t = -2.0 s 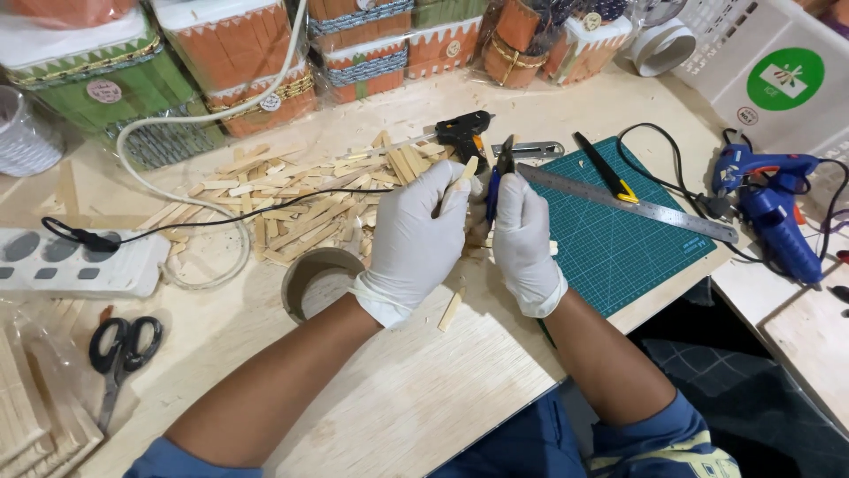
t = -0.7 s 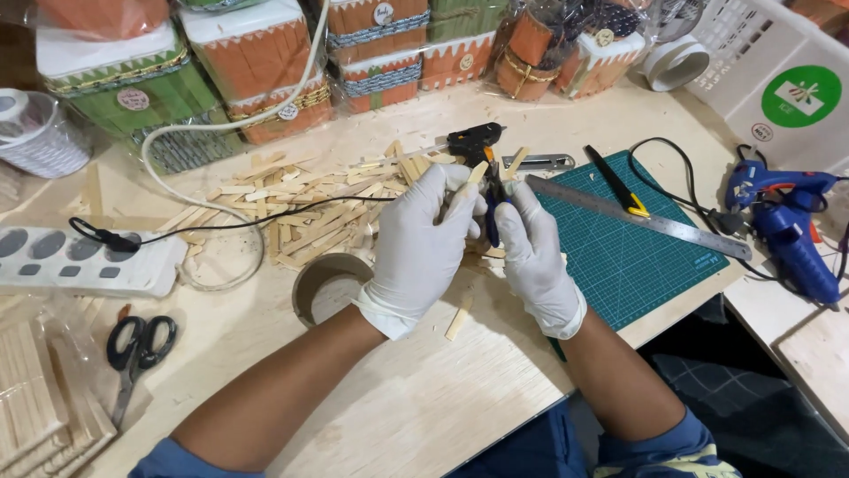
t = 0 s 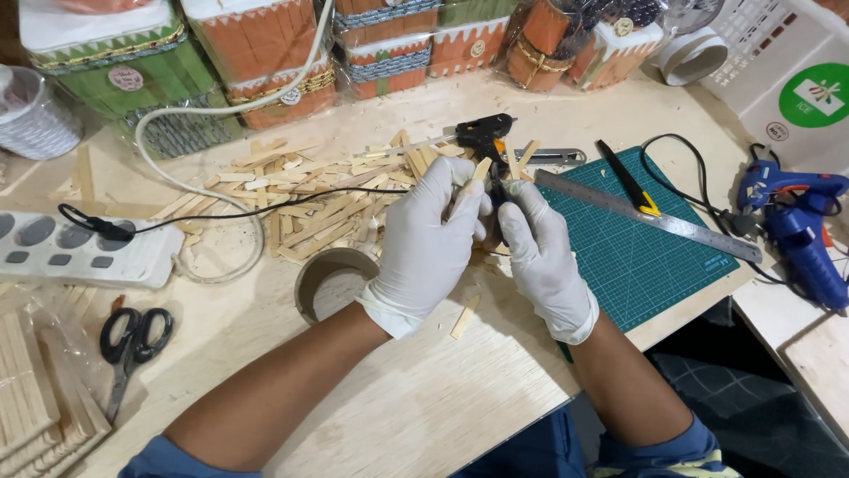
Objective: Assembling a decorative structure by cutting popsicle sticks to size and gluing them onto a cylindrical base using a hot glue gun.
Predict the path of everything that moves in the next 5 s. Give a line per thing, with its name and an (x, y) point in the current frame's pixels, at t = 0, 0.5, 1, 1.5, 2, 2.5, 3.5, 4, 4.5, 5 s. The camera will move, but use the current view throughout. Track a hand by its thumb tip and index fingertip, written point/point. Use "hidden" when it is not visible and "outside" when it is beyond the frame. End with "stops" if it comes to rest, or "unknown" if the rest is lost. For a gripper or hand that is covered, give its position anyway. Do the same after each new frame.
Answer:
blue-handled cutting pliers: (497, 198) (502, 204) (501, 202) (500, 199) (513, 217) (502, 203) (506, 206) (530, 170) (505, 194) (514, 195)
short pointed popsicle stick: (474, 181) (473, 181) (475, 184) (478, 187) (484, 195) (483, 191) (487, 197) (488, 196) (503, 309) (482, 316)
left hand: (476, 182)/(484, 187) (473, 182)/(481, 191) (475, 184)/(485, 190) (478, 189)/(488, 190) (486, 197)/(493, 202) (482, 198)/(488, 191) (487, 205)/(493, 197) (485, 200)/(495, 197) (495, 313)/(490, 311) (453, 323)/(452, 337)
right hand: (504, 205)/(488, 204) (497, 214)/(504, 209) (495, 213)/(500, 208) (499, 206)/(490, 215) (501, 208)/(494, 222) (505, 213)/(482, 214) (509, 209)/(495, 227) (533, 178)/(515, 191) (502, 204)/(514, 180) (503, 198)/(519, 176)

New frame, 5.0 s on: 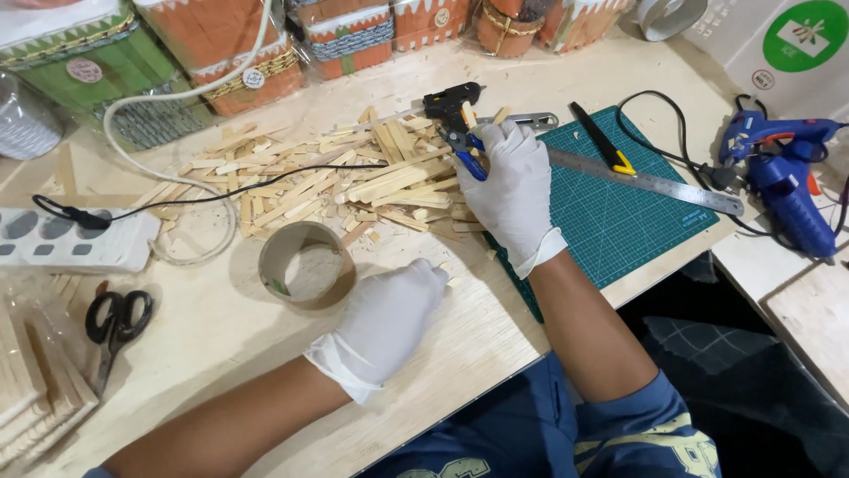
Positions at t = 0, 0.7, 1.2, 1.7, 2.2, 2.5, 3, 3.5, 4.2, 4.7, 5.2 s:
blue-handled cutting pliers: (468, 155) (476, 154) (482, 151) (514, 131) (569, 217) (572, 221) (582, 232) stops
short pointed popsicle stick: (447, 279) (444, 284) (445, 279) (448, 293) (449, 266) (431, 238) (436, 234) (435, 230) (421, 235) (430, 247) (428, 248)
long plain popsicle stick: hidden hidden hidden hidden hidden (580, 203) (496, 207) (489, 198) (440, 237) (446, 241) (447, 246)
left hand: (419, 287)/(418, 300) (427, 294)/(417, 290) (417, 288)/(414, 291) (437, 303)/(416, 298) (440, 279)/(434, 275) (418, 250)/(420, 249) (422, 247)/(436, 237) (432, 242)/(431, 237) (428, 237)/(431, 228) (445, 248)/(448, 234) (437, 247)/(444, 239)
right hand: (462, 160)/(473, 136) (465, 159)/(478, 136) (469, 155)/(484, 134) (490, 139)/(514, 119) (546, 223)/(576, 209) (552, 228)/(574, 207) (509, 217)/(518, 209) (511, 221)/(523, 219) (457, 265)/(460, 245) (453, 273)/(459, 256) (450, 276)/(457, 256)

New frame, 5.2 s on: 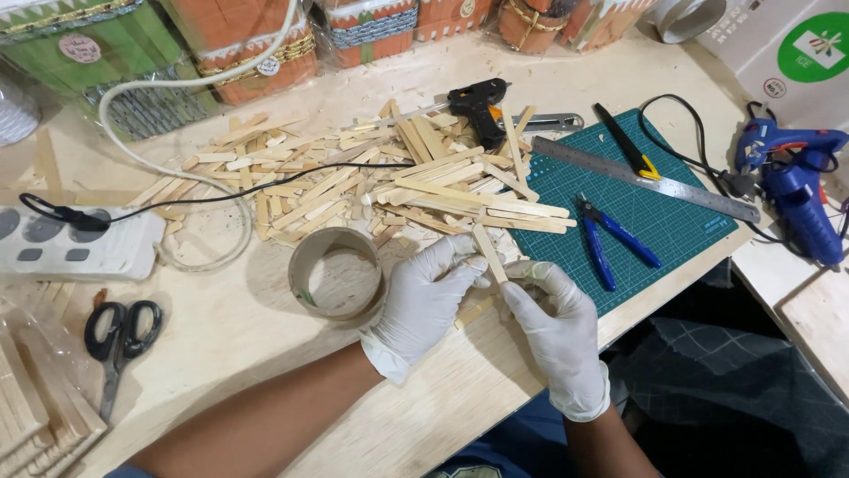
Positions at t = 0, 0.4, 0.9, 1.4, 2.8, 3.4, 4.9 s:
short pointed popsicle stick: (478, 260) (478, 261) (487, 256) (480, 245) (506, 260) (505, 257) (492, 257)
long plain popsicle stick: (491, 256) (494, 259) (519, 274) (546, 248) (554, 224) hidden hidden
left hand: (488, 259)/(495, 251) (492, 256)/(499, 254) (505, 255)/(502, 235) (479, 258)/(488, 252) (498, 273)/(500, 257) (504, 272)/(501, 259) (485, 268)/(493, 269)
right hand: (495, 288)/(502, 267) (506, 286)/(494, 283) (511, 289)/(518, 285) (537, 275)/(516, 272) (584, 207)/(578, 237) (606, 207)/(586, 237) (547, 246)/(551, 265)

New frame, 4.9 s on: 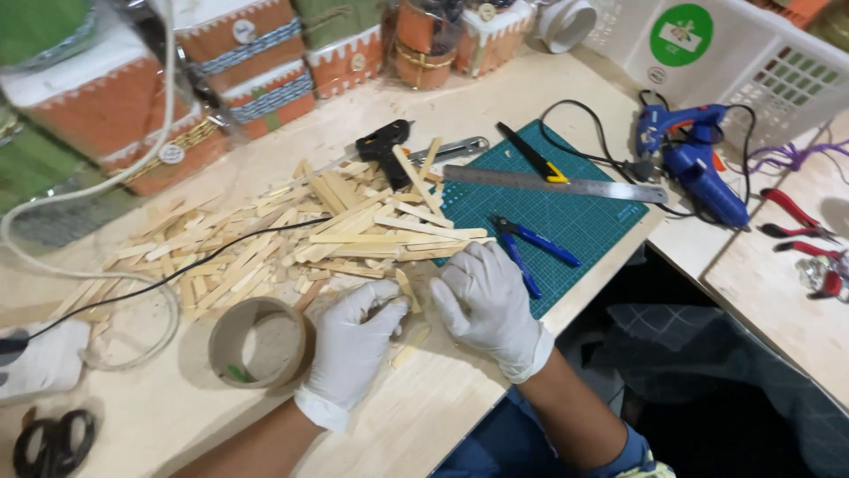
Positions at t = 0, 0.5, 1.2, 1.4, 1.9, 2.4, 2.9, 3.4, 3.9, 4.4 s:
short pointed popsicle stick: (407, 291) (405, 282) (393, 289) (333, 268) (262, 107) (299, 131) (112, 37) (303, 147) (318, 168) (304, 173)
black hot glue gun: (383, 146) (383, 146) (383, 146) (383, 146) (383, 142) (389, 145) (398, 84) (437, 49) (452, 44) (456, 47)
left hand: (403, 302)/(410, 302) (405, 292)/(401, 283) (395, 308)/(404, 289) (331, 281)/(336, 263) (254, 120)/(275, 119) (304, 141)/(308, 128) (138, 62)/(145, 47) (299, 165)/(300, 153) (315, 181)/(334, 168) (296, 186)/(316, 191)
right hand: (436, 276)/(450, 290) (411, 300)/(425, 296) (395, 318)/(412, 302) (380, 289)/(380, 272) (377, 154)/(395, 144) (379, 171)/(405, 153) (380, 113)/(370, 106) (400, 82)/(384, 62) (415, 78)/(404, 43) (424, 82)/(417, 45)

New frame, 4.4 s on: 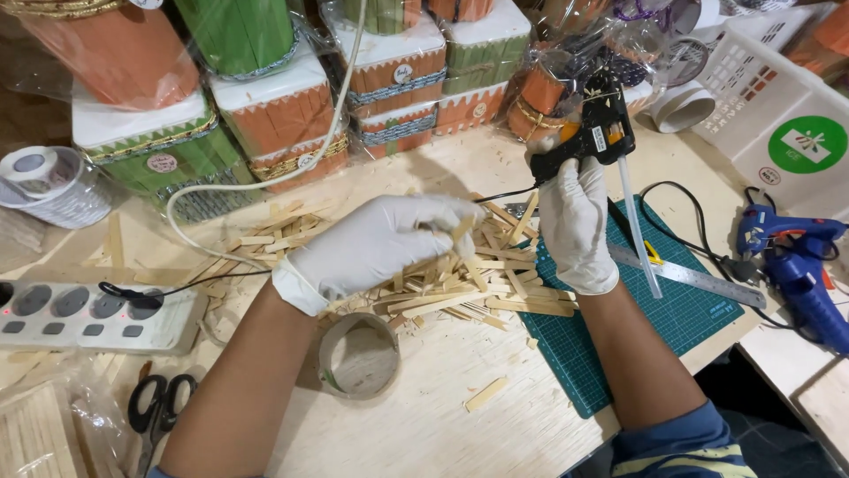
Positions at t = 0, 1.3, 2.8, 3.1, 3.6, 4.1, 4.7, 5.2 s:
short pointed popsicle stick: (462, 228) (488, 282) (433, 165) (436, 169) (437, 170) (438, 169) (436, 170) (430, 177)
black hot glue gun: (594, 127) (570, 138) (495, 185) (498, 185) (500, 185) (501, 185) (498, 186) (490, 191)
left hand: (451, 238)/(469, 247) (473, 283)/(468, 298) (425, 193)/(426, 180) (426, 198)/(429, 188) (427, 196)/(432, 187) (430, 193)/(433, 187) (430, 194)/(433, 186) (421, 198)/(429, 188)
right hand: (568, 159)/(570, 125) (549, 165)/(543, 136) (490, 197)/(484, 226) (492, 200)/(489, 226) (494, 201)/(488, 224) (495, 200)/(486, 223) (494, 201)/(486, 220) (479, 202)/(480, 230)

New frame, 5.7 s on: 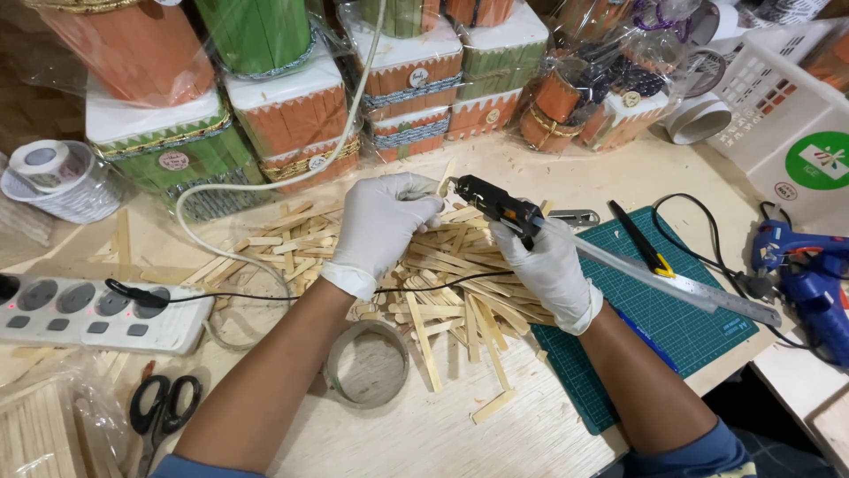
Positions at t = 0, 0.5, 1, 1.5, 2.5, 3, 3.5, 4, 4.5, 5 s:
short pointed popsicle stick: (444, 181) (442, 187) (432, 184) (427, 152) (492, 209) (498, 217) (512, 207) (605, 354) (540, 467) (458, 457)
black hot glue gun: (500, 207) (489, 214) (483, 217) (526, 165) (507, 177) stops
brown cardboard cylinder: (366, 364) (366, 364) (366, 364) (366, 364) (366, 364) (366, 364) (364, 363) (362, 361) (450, 415) (453, 402)
left hand: (435, 206)/(444, 193) (440, 204)/(440, 190) (420, 202)/(422, 190) (419, 183)/(418, 162) (478, 231)/(474, 213) (485, 241)/(476, 228) (455, 385)/(418, 377) (393, 407)/(377, 372) (472, 467)/(457, 439) (459, 460)/(462, 426)
right hand: (481, 226)/(489, 214) (485, 228)/(488, 206) (487, 226)/(488, 200) (513, 195)/(519, 172) (466, 232)/(466, 209) (477, 225)/(480, 209) (507, 223)/(502, 205) (596, 375)/(590, 348) outside/(551, 456) (471, 458)/(480, 459)

